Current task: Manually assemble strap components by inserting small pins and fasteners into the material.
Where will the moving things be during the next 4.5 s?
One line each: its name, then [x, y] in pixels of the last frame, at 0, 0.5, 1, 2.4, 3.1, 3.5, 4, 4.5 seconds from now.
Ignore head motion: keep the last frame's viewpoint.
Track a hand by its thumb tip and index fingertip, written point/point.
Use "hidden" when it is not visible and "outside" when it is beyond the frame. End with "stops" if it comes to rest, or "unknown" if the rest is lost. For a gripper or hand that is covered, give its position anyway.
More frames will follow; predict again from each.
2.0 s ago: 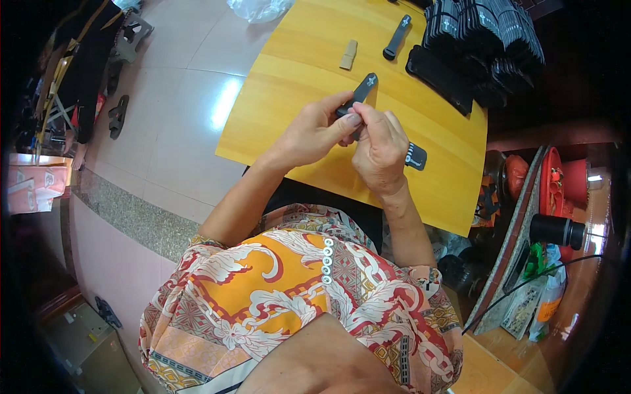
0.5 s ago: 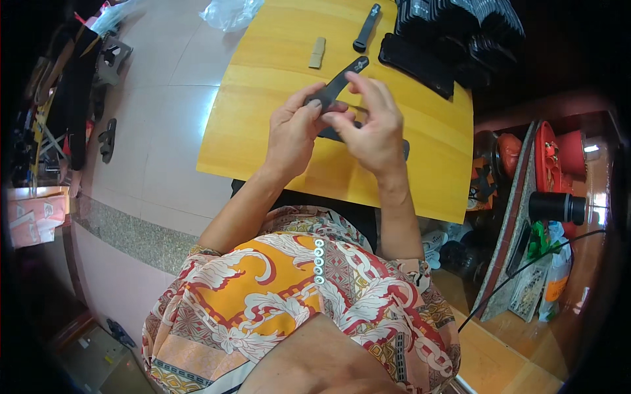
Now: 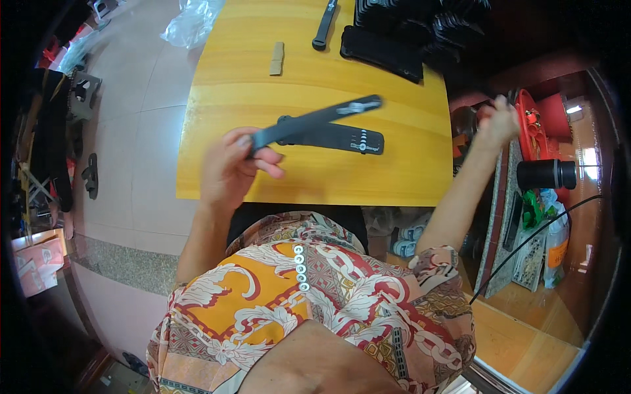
bunch of black straps with white logo: [314, 119] [277, 87] [261, 104] [261, 108] [275, 111] [260, 123] [233, 122] [228, 123]
black strap with white logo: [471, 98] [431, 97] [424, 94] stops
small metal pin tool: hidden hidden [367, 107] [270, 164] [277, 166] [269, 171] [259, 176] [262, 183]
left hand: [241, 139]/[263, 131] [233, 135]/[245, 121] [245, 150]/[257, 128] [261, 163]/[260, 137] [271, 166]/[269, 139] [249, 141]/[265, 139] [246, 129]/[257, 138] [243, 130]/[254, 140]
right hand: [497, 95]/[498, 96] [407, 90]/[407, 88] [371, 110]/[370, 108] [280, 167]/[278, 162] [281, 170]/[281, 169] [274, 169]/[278, 166] [268, 186]/[268, 185] [266, 189]/[267, 197]

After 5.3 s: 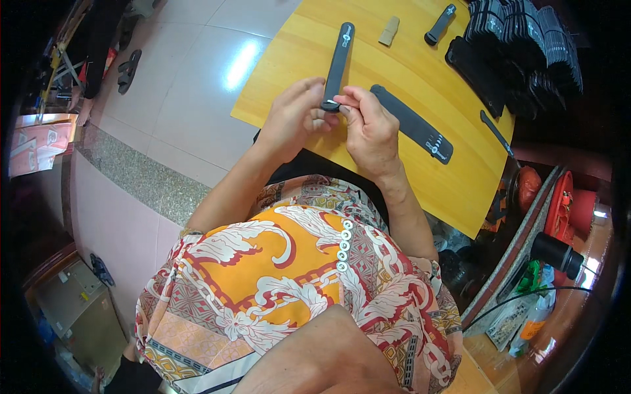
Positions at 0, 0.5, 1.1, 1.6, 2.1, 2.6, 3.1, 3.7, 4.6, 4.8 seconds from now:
bunch of black straps with white logo: [337, 67] [331, 66] [352, 62] [342, 46] [378, 82] [384, 97] [360, 57] [356, 64] [361, 64] [364, 64]
black strap with white logo: hidden hidden hidden [367, 74] [500, 154] [538, 192] [499, 151] [495, 144] stops
small metal pin tool: hidden hidden [323, 65] [353, 62] hidden hidden hidden [412, 116] [348, 112] [349, 114]
left hand: [322, 84]/[336, 89] [319, 107]/[323, 96] [314, 94]/[306, 65] [307, 86]/[321, 66] [341, 95]/[360, 86] [326, 108]/[346, 112] [326, 75]/[336, 78] [333, 86]/[348, 86] [340, 100]/[353, 91] [344, 104]/[354, 93]
right hand: [347, 107]/[348, 91] [326, 98]/[328, 90] [328, 85]/[331, 62] [342, 81]/[349, 57] [366, 95]/[363, 82] [557, 204]/[561, 203] [479, 141]/[482, 136] [423, 124]/[421, 120] [358, 120]/[358, 115] [358, 121]/[359, 116]

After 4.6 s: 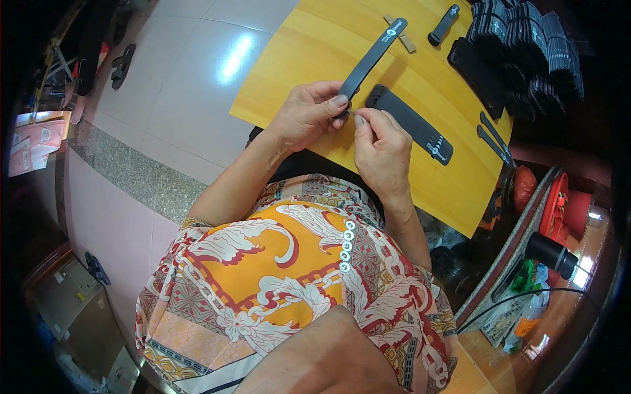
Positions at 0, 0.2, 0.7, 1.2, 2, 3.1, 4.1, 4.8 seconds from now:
bunch of black straps with white logo: [366, 64] [369, 64] [378, 69] [374, 78] [386, 89] [363, 66] [347, 70] [340, 65]
left hand: [344, 100]/[357, 91] [348, 104]/[357, 92] [353, 111]/[361, 98] [353, 106]/[361, 102] [346, 99]/[354, 104] [364, 86]/[360, 100] [332, 77]/[344, 90] [314, 93]/[311, 76]
right hand: [361, 121]/[362, 116] [362, 122]/[362, 117] [360, 124]/[362, 124] [361, 120]/[363, 120] [354, 119]/[353, 118] [356, 128]/[362, 130] [355, 118]/[348, 91] [322, 100]/[320, 87]

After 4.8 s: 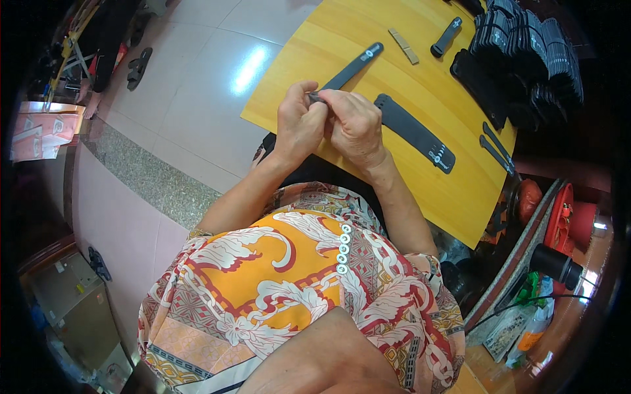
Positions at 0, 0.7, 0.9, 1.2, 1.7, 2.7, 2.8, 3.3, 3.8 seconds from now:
bunch of black straps with white logo: [345, 75] [354, 64] [355, 66] [369, 72] [359, 46] [428, 169] [434, 174] [373, 64] [348, 81]
black strap with white logo: hidden hidden hidden hidden [375, 69] [474, 155] [485, 163] [503, 179] [493, 167]
left hand: [321, 101]/[318, 86] [318, 86]/[317, 60] [328, 81]/[320, 63] [328, 81]/[315, 53] [338, 86]/[343, 75] [400, 169]/[405, 177] [398, 176]/[402, 185] [334, 79]/[356, 87] [332, 100]/[343, 91]
right hand: [328, 108]/[326, 94] [336, 76]/[333, 66] [339, 80]/[334, 72] [344, 77]/[343, 64] [401, 76]/[403, 60] [502, 151]/[499, 155] [515, 158]/[512, 163] [496, 176]/[497, 176] [479, 163]/[478, 154]

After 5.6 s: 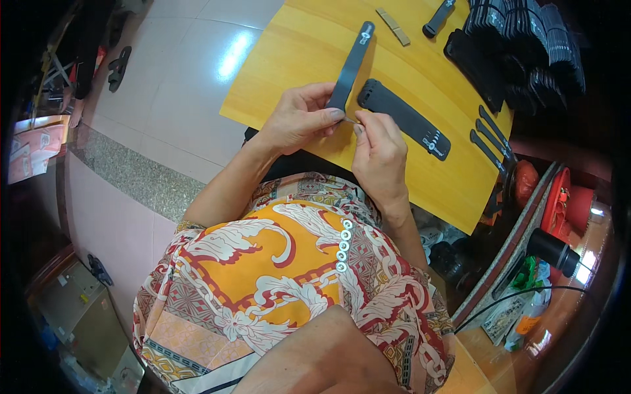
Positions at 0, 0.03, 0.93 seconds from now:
right hand: [364, 129]/[363, 120] [363, 131]/[362, 122] [352, 134]/[354, 134]

